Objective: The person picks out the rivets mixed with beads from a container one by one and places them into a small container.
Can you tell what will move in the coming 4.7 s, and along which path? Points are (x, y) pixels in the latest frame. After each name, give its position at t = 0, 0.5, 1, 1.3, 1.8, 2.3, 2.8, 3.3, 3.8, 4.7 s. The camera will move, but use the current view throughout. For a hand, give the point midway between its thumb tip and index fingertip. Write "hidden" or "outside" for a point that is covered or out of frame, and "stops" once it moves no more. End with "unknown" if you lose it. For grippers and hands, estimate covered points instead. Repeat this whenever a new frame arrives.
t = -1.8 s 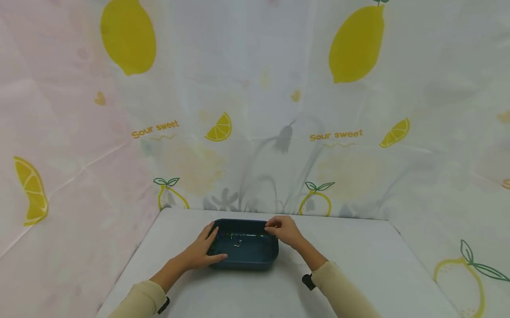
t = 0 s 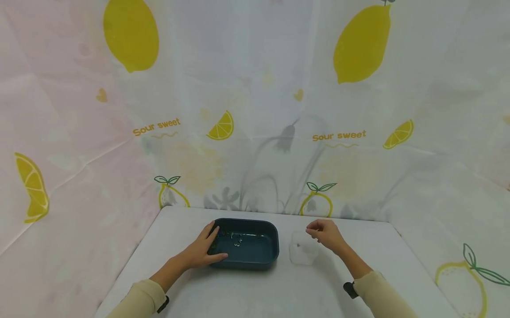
small metal rivet: (307, 231) (307, 238) (307, 240) (306, 241) (305, 242) (304, 242) (303, 242) (303, 242) (298, 252) hidden
right hand: (303, 231) (303, 238) (303, 240) (302, 241) (302, 242) (301, 243) (300, 242) (300, 242) (300, 241) (287, 226)

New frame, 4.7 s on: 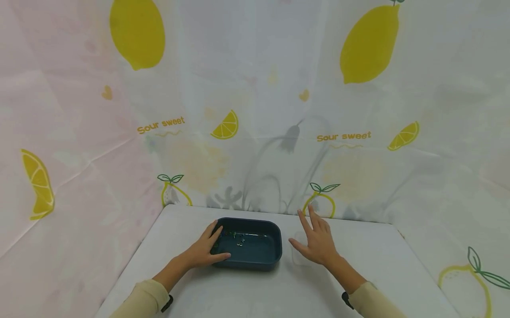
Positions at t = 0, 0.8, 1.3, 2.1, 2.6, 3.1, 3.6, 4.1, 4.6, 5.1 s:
right hand: (291, 226) (275, 231) (267, 232) (262, 235) (260, 237) (259, 236) (259, 235) (249, 236) (244, 235) (241, 234)

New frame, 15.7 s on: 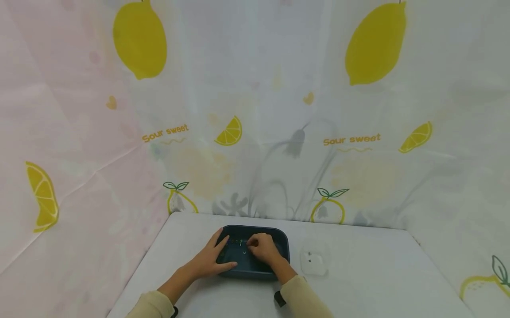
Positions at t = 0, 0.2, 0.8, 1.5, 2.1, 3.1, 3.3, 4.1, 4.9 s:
small metal rivet: (248, 245) (248, 244) (249, 244) (252, 240) (259, 237) (261, 239) (263, 240) (266, 243) (268, 243)
right hand: (243, 247) (244, 246) (245, 244) (247, 240) (253, 237) (255, 241) (257, 241) (261, 245) (264, 244)

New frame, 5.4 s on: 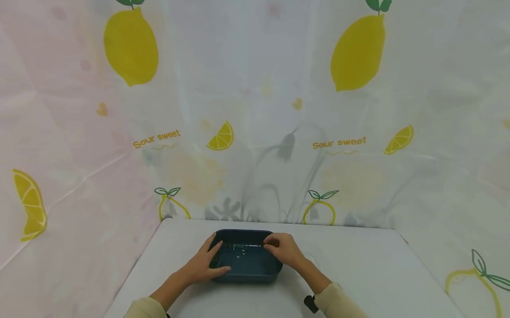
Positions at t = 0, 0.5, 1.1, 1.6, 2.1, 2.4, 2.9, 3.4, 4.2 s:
small metal rivet: (264, 246) (267, 247) (269, 248) (272, 245) (277, 245) (281, 243) (289, 242) (296, 242) (310, 241)
right hand: (259, 246) (263, 248) (265, 248) (268, 246) (273, 245) (277, 243) (285, 243) (293, 243) (306, 242)

